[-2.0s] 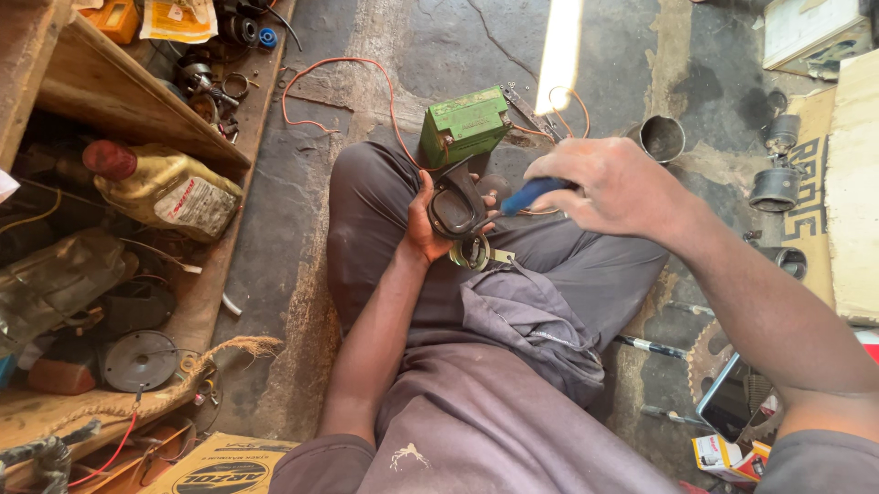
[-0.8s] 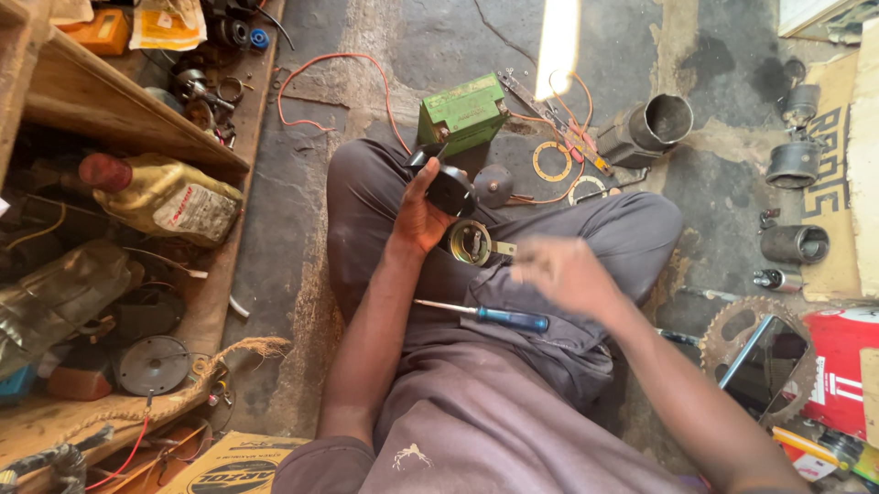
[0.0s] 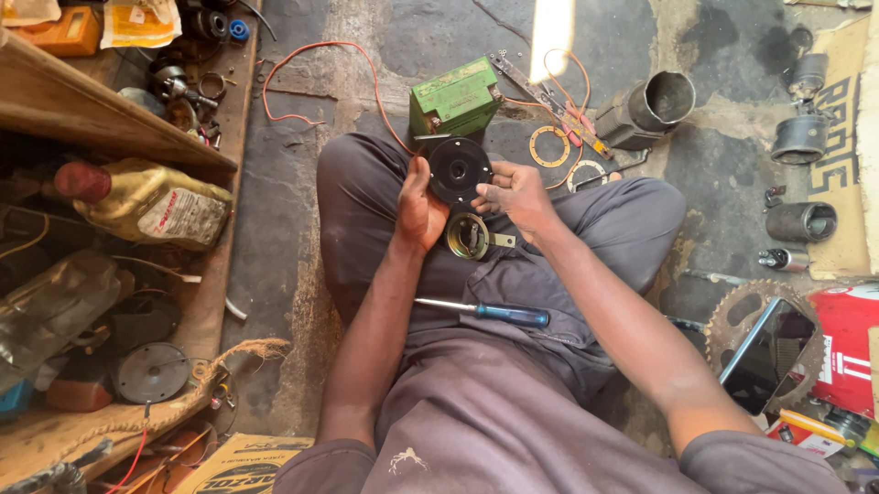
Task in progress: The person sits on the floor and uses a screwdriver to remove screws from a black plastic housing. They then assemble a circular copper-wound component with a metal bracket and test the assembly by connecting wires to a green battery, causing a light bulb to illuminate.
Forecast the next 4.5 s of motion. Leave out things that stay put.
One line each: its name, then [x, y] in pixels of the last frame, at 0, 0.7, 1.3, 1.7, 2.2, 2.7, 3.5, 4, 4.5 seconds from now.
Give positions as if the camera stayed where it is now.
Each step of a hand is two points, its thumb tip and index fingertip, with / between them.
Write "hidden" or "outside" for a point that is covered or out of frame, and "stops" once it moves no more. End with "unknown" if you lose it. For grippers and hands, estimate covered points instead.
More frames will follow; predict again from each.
black plastic horn housing: [459, 170] [448, 172] [441, 177] [442, 176] stops
orange-tan gasket ring: [549, 145] [549, 145] [549, 145] [549, 145] [542, 157] [538, 156] [535, 152] [511, 147] [496, 154]
left hand: [421, 159]/[435, 145] [446, 178]/[432, 144] [443, 180]/[430, 154] [443, 183]/[430, 150] [446, 182]/[434, 150] [447, 184]/[435, 151] [447, 181]/[435, 149] [411, 159]/[444, 152] [403, 160]/[446, 153]
right hand: [480, 188]/[475, 169] [473, 194]/[466, 166] [550, 153]/[545, 143] [540, 159]/[552, 145] [535, 159]/[544, 152] [536, 166]/[541, 155] [529, 171]/[540, 157] [503, 164]/[501, 154] [503, 168]/[495, 170]

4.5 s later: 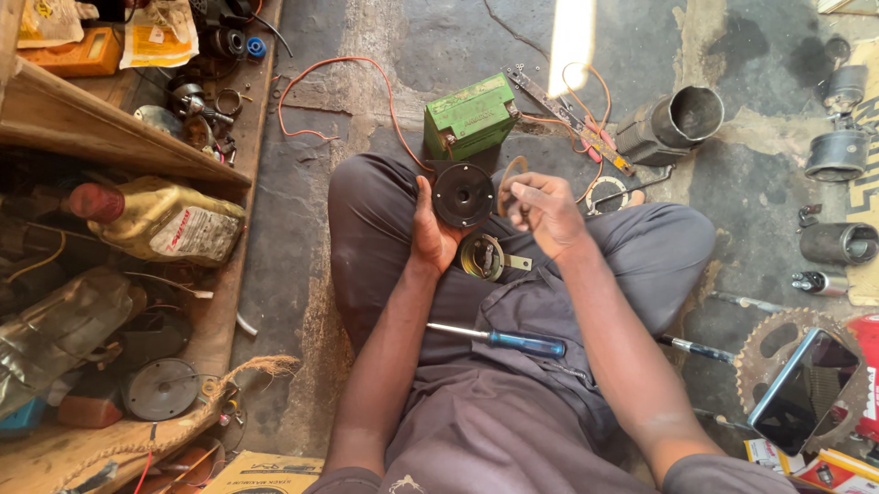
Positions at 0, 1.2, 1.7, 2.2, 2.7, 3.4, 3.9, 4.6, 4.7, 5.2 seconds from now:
black plastic horn housing: [463, 195] [466, 201] [466, 202] [472, 204] [473, 205] [482, 203] [482, 199] [458, 188] [448, 184] [460, 188]
orange-tan gasket ring: [512, 187] [472, 201] [472, 202] [472, 207] [473, 213] [482, 204] [482, 201] [458, 189] [448, 185] [460, 189]
left hand: [417, 178]/[461, 171] [430, 179]/[471, 177] [437, 179]/[467, 172] [467, 191]/[467, 174] [476, 192]/[473, 177] [467, 194]/[461, 173] [472, 204]/[470, 170] [448, 194]/[434, 161] [441, 192]/[423, 160] [450, 191]/[438, 159]
right hand: [519, 189]/[511, 190] [474, 220]/[469, 216] [467, 212]/[461, 205] [502, 192]/[507, 162] [490, 197]/[490, 176] [501, 188]/[503, 172] [504, 201]/[507, 178] [555, 181]/[553, 162] [561, 189]/[565, 169] [516, 187]/[515, 160]

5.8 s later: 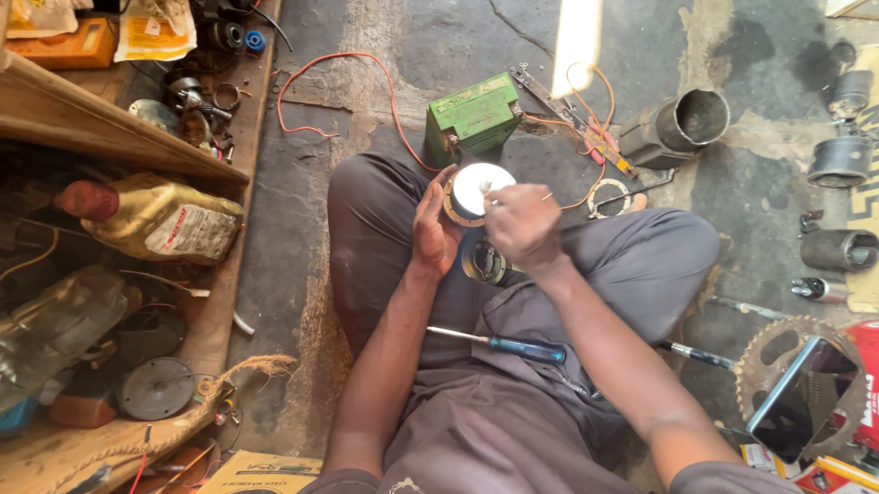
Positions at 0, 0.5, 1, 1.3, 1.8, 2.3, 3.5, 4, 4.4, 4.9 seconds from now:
black plastic horn housing: [459, 203] [461, 186] [460, 185] [460, 185] [463, 188] [464, 188] [475, 182] stops
copper-coloured metal diaphragm disc: [483, 189] [465, 197] [471, 200] [472, 198] [471, 200] [471, 201] [468, 214] [477, 203] [471, 201] [468, 202]
left hand: [435, 184]/[454, 166] [433, 186]/[450, 167] [432, 184]/[454, 166] [431, 183]/[455, 165] [432, 184]/[456, 166] [455, 195]/[457, 168] [465, 198]/[459, 178] [465, 201]/[462, 175] [462, 197]/[460, 172] [457, 198]/[454, 176]
right hand: [489, 205]/[492, 209] [467, 213]/[475, 194] [469, 204]/[480, 197] [470, 200]/[482, 197] [468, 203]/[479, 200] [469, 204]/[481, 200] [492, 217]/[509, 179] [501, 203]/[515, 174] [495, 202]/[502, 178] [650, 174]/[657, 168]

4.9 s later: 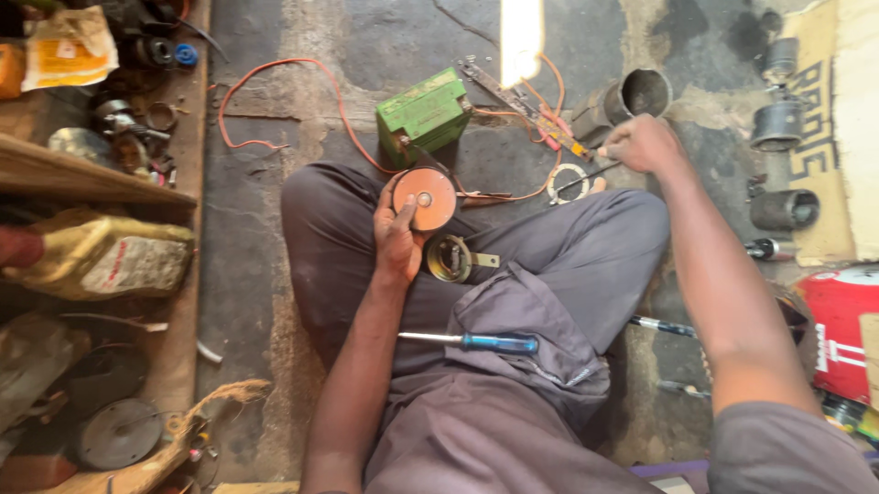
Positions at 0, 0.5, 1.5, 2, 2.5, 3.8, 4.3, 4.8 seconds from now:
pale cream gasket ring: [567, 184] [567, 184] [565, 182] [481, 159] [411, 194] [420, 192] [420, 193] [430, 196]
left hand: [413, 196]/[408, 173] [421, 195]/[415, 172] [420, 194]/[415, 170] [386, 179]/[413, 166] [375, 181]/[415, 165] [427, 193]/[424, 168] stops
right hand: [602, 153]/[608, 146] [593, 174]/[601, 161] [578, 172]/[581, 167] [533, 173]/[533, 173] [465, 205]/[458, 199] [456, 213]/[457, 217] [459, 218]/[455, 210] [470, 186]/[464, 168]

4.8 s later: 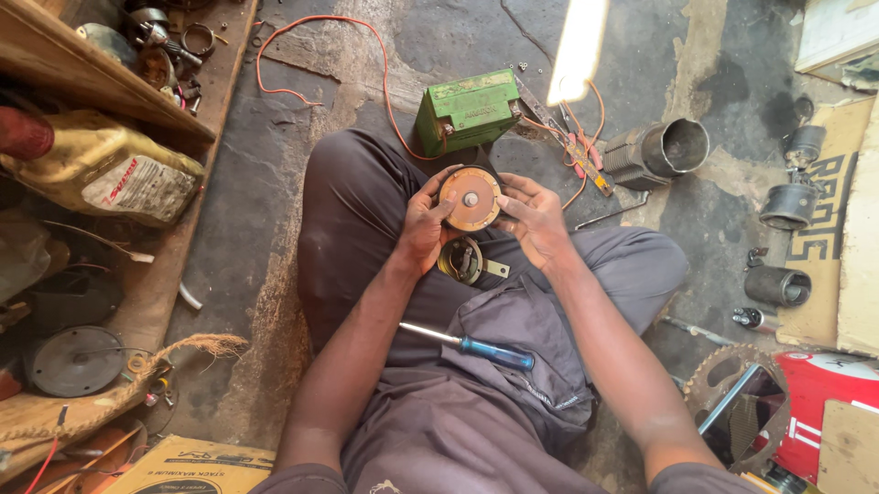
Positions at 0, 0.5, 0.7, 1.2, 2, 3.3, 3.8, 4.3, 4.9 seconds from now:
black plastic horn housing: [475, 170] [478, 171] [480, 169] [485, 171] [493, 175] [455, 160] [453, 159] [458, 161] [463, 184]
pale cream gasket ring: [470, 199] [470, 200] [467, 199] [472, 201] [482, 207] [452, 185] [450, 183] [455, 188] hidden
copper-coloured metal diaphragm disc: [470, 199] [470, 200] [467, 200] [472, 204] [482, 208] [452, 187] [450, 185] [455, 189] hidden
brass horn body with metal bracket: [460, 259] [460, 259] [460, 259] [460, 259] [460, 259] [467, 261] [497, 267] [493, 272] [474, 202]
left hand: [457, 193]/[461, 170] [457, 193]/[462, 169] [456, 192]/[459, 169] [461, 197]/[464, 170] [469, 210]/[469, 178] [443, 188]/[434, 155] [440, 186]/[430, 153] [446, 190]/[438, 157] [431, 178]/[454, 165]
right hand: [503, 198]/[500, 177] [503, 200]/[515, 181] [500, 202]/[513, 183] [497, 214]/[514, 178] [506, 212]/[520, 179] [476, 261]/[475, 234] [498, 287]/[490, 263] [508, 284]/[493, 251] [478, 233]/[488, 185]

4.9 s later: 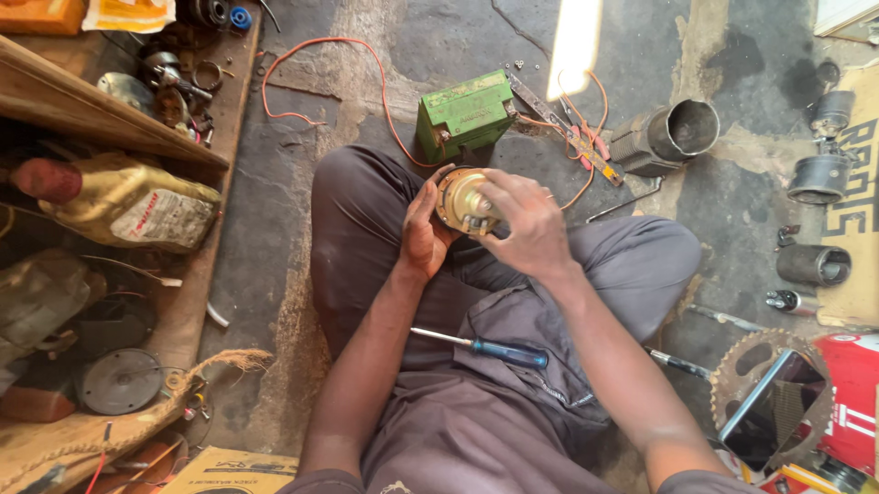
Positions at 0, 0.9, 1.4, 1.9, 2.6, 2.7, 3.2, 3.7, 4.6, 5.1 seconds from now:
black plastic horn housing: [460, 185] [459, 177] [462, 175] [459, 173] [476, 171] [477, 172] [480, 176] [478, 172] [483, 177] [484, 180]
left hand: [428, 182]/[450, 167] [423, 182]/[454, 169] [433, 185]/[453, 169] [435, 187]/[449, 167] [450, 196]/[458, 171] [452, 196]/[459, 171] [454, 195]/[458, 176] [447, 194]/[456, 174] [466, 211]/[463, 176] [459, 205]/[461, 177]
right hand: [477, 232]/[481, 184] [459, 234]/[476, 188] [461, 234]/[476, 186] [462, 244]/[484, 181] [502, 215]/[505, 178] [502, 216]/[508, 176] [497, 217]/[513, 180] [495, 221]/[513, 186] stops

